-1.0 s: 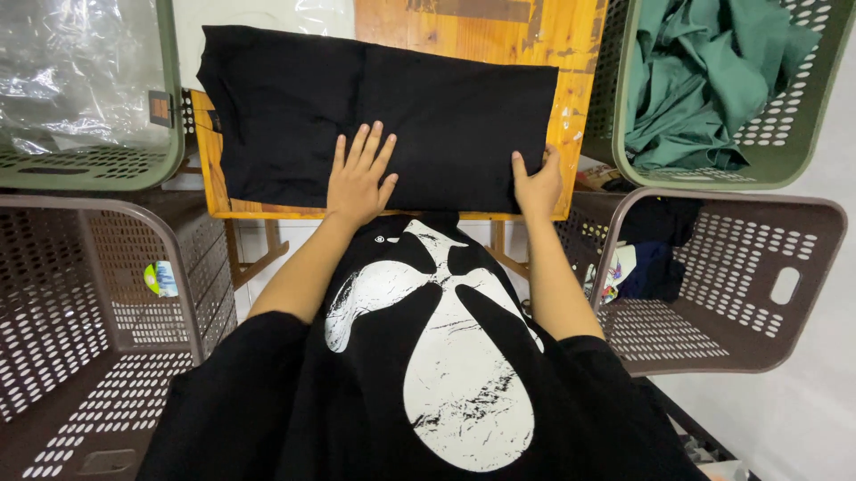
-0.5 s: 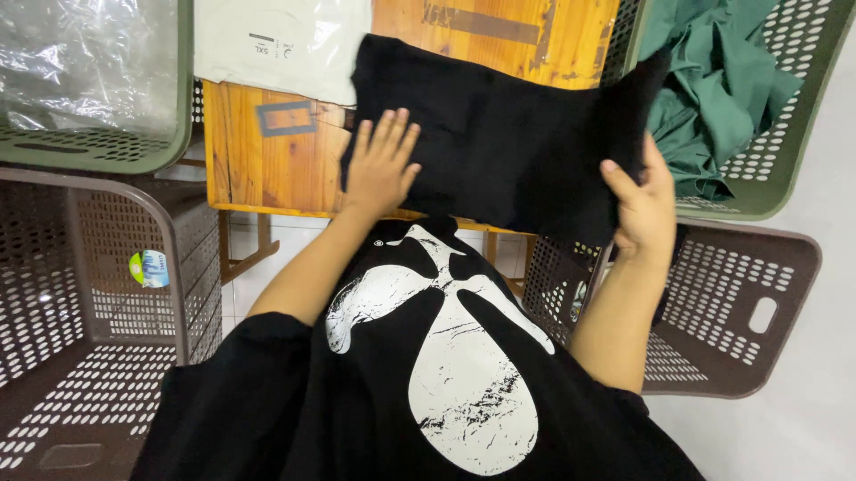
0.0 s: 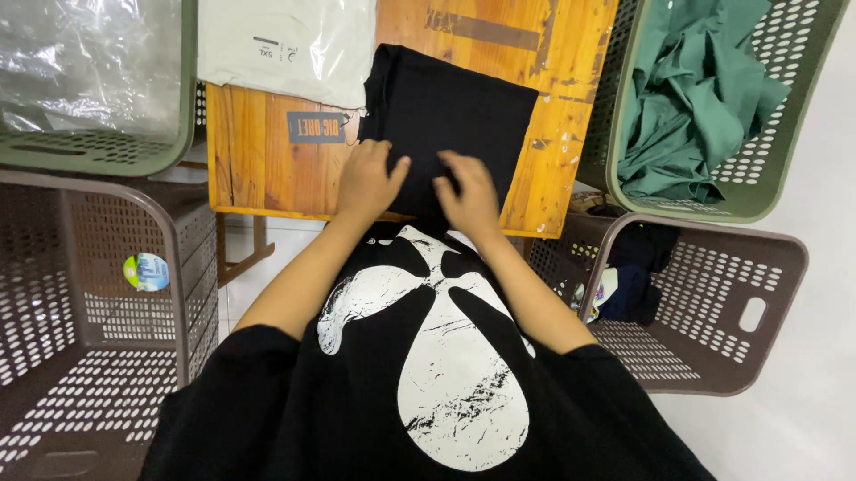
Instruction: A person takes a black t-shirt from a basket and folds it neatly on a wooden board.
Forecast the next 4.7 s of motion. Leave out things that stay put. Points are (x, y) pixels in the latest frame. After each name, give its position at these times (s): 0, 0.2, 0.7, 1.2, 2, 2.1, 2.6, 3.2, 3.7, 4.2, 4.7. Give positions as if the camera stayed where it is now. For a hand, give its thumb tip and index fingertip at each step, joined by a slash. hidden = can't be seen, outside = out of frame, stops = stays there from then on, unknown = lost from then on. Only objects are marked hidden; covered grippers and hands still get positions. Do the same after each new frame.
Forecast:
left hand: (405, 161)/(390, 151) (412, 161)/(378, 140) (374, 131)/(364, 132) (415, 150)/(407, 105) (419, 121)/(425, 83) (424, 157)/(433, 122) (415, 195)/(435, 160) (407, 200)/(433, 187) (378, 199)/(350, 145) (365, 168)/(352, 167) (374, 165)/(373, 171)
right hand: (438, 182)/(442, 153) (470, 184)/(497, 152) (451, 187)/(467, 153) (461, 152)/(494, 118) (477, 118)/(508, 81) (468, 142)/(498, 106) (457, 215)/(467, 196) (465, 203)/(466, 212) (468, 185)/(487, 161) (458, 173)/(478, 135) (435, 196)/(461, 140)

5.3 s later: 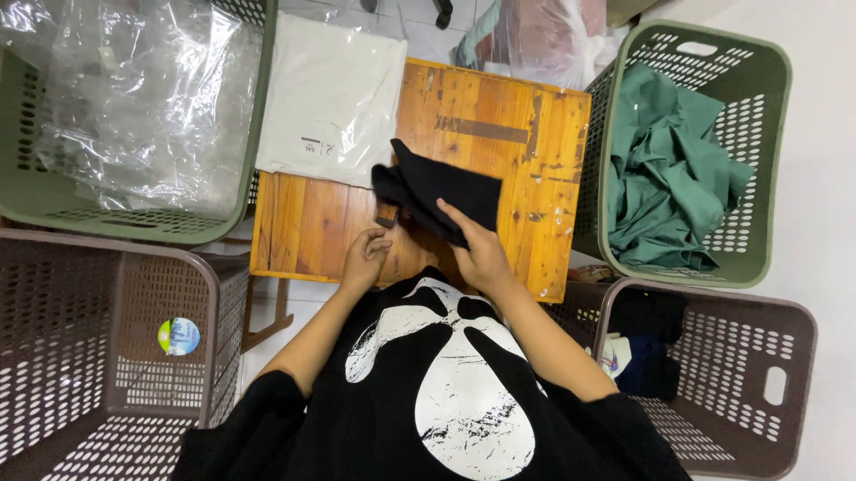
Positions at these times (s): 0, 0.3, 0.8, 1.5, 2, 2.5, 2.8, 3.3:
black t-shirt with hang tag: (444, 194) (425, 242) (458, 276) (441, 203) (464, 213) (463, 221) stops
left hand: (385, 249)/(383, 232) (397, 227)/(386, 199) (374, 257)/(375, 241) (397, 245)/(383, 246) (406, 242)/(397, 244) (404, 281)/(395, 272) (396, 277)/(392, 273) (344, 266)/(340, 259)
right hand: (454, 236)/(441, 206) (480, 257)/(467, 223) (565, 263)/(541, 242) (495, 239)/(508, 233) (514, 265)/(519, 259) (483, 274)/(501, 243) (462, 279)/(466, 245) (410, 237)/(412, 207)

